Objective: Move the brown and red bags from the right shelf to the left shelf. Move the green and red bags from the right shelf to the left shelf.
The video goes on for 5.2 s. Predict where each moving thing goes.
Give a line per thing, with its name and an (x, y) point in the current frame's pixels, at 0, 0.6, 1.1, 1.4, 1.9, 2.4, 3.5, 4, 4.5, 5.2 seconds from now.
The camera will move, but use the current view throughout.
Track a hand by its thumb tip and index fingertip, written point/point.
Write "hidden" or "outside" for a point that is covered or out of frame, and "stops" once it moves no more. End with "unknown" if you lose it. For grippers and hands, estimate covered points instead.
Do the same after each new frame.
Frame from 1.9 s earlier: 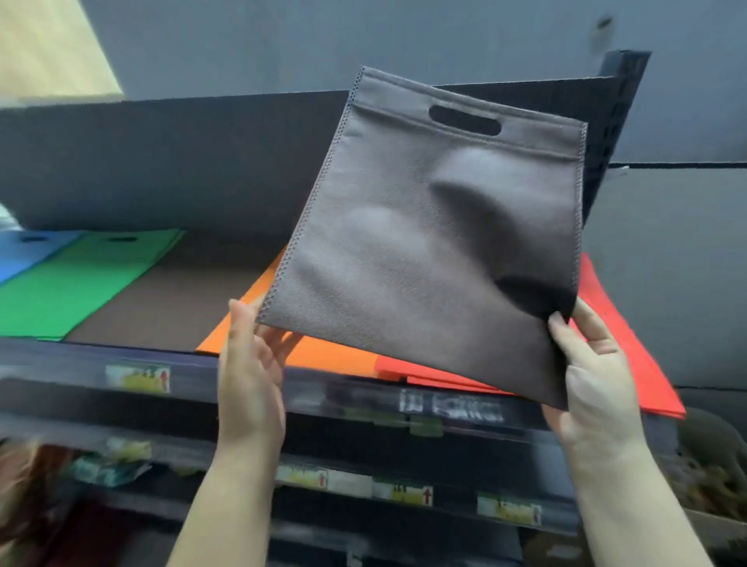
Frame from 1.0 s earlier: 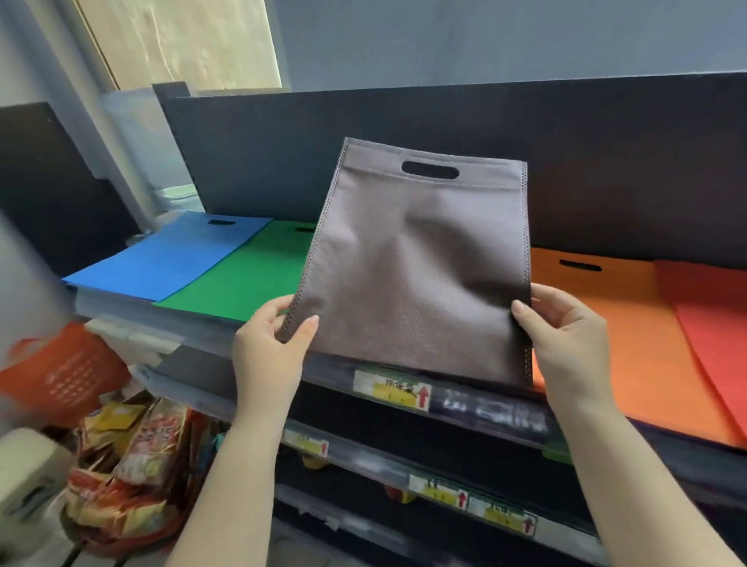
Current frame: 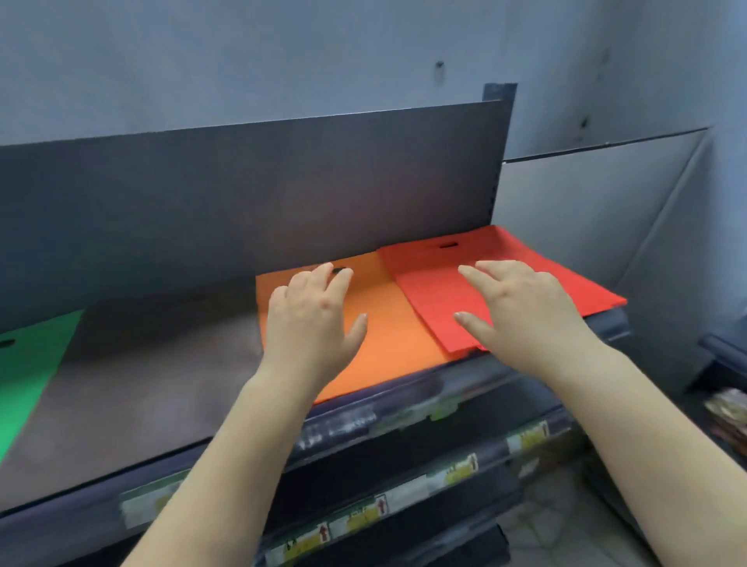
green non-woven bag: hidden outside outside outside outside outside outside (710, 181) (549, 198) (369, 201)
red non-woven bag: hidden outside outside outside outside outside outside outside (542, 249) (451, 294)
left hand: (364, 315)/(341, 280) outside outside outside outside outside outside unknown
right hand: (453, 310)/(460, 262) outside outside outside outside outside outside outside (699, 249)/(706, 229) (519, 235)/(512, 216)

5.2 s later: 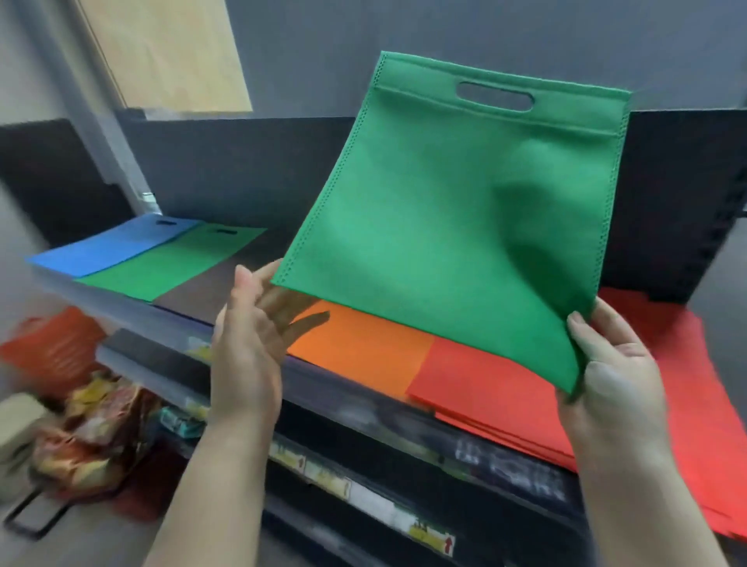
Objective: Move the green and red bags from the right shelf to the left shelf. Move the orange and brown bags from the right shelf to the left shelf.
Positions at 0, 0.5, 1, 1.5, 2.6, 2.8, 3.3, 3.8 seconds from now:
green non-woven bag: (467, 213) (204, 253) (45, 278) (122, 252) (258, 282) (258, 282) (258, 282) hidden
left hand: (248, 255)/(302, 256) outside outside outside (110, 252)/(128, 233) (119, 256)/(143, 236) (81, 460)/(155, 395) outside
right hand: (561, 313)/(560, 283) (245, 316)/(237, 291) (11, 327)/outside (91, 273)/(83, 258) (132, 251)/(161, 233) (111, 270)/(148, 249) outside unknown

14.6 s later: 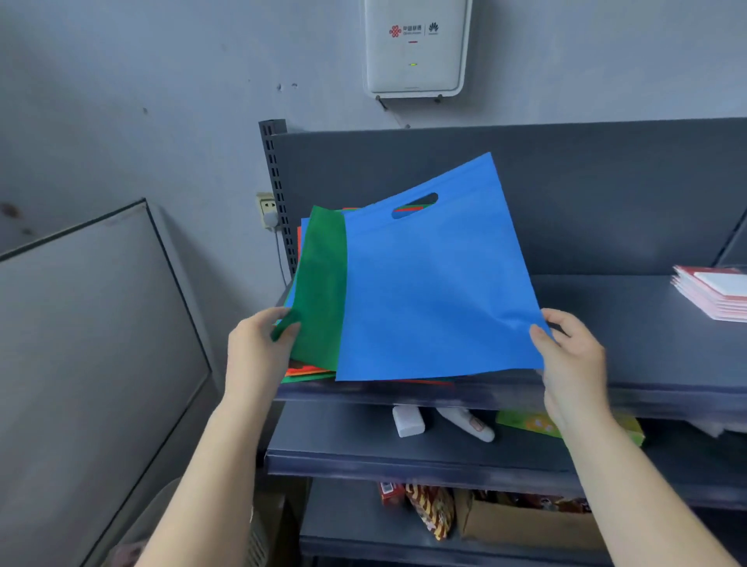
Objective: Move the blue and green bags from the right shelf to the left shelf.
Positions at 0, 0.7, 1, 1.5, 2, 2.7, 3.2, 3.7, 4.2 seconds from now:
blue non-woven bag: (434, 284) (265, 435) hidden hidden hidden hidden hidden hidden hidden
right hand: (534, 327)/(530, 314) (450, 514)/(450, 492) outside unknown

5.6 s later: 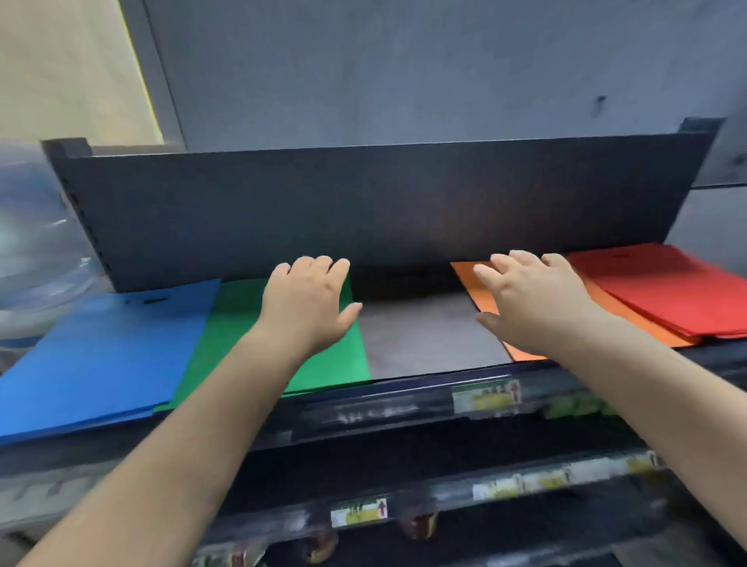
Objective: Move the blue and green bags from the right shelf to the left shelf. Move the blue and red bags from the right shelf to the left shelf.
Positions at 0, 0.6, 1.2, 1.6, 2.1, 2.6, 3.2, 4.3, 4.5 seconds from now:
left hand: (363, 294)/(345, 250) outside outside outside outside outside outside outside outside
right hand: (464, 306)/(471, 264) outside outside outside outside outside outside outside outside

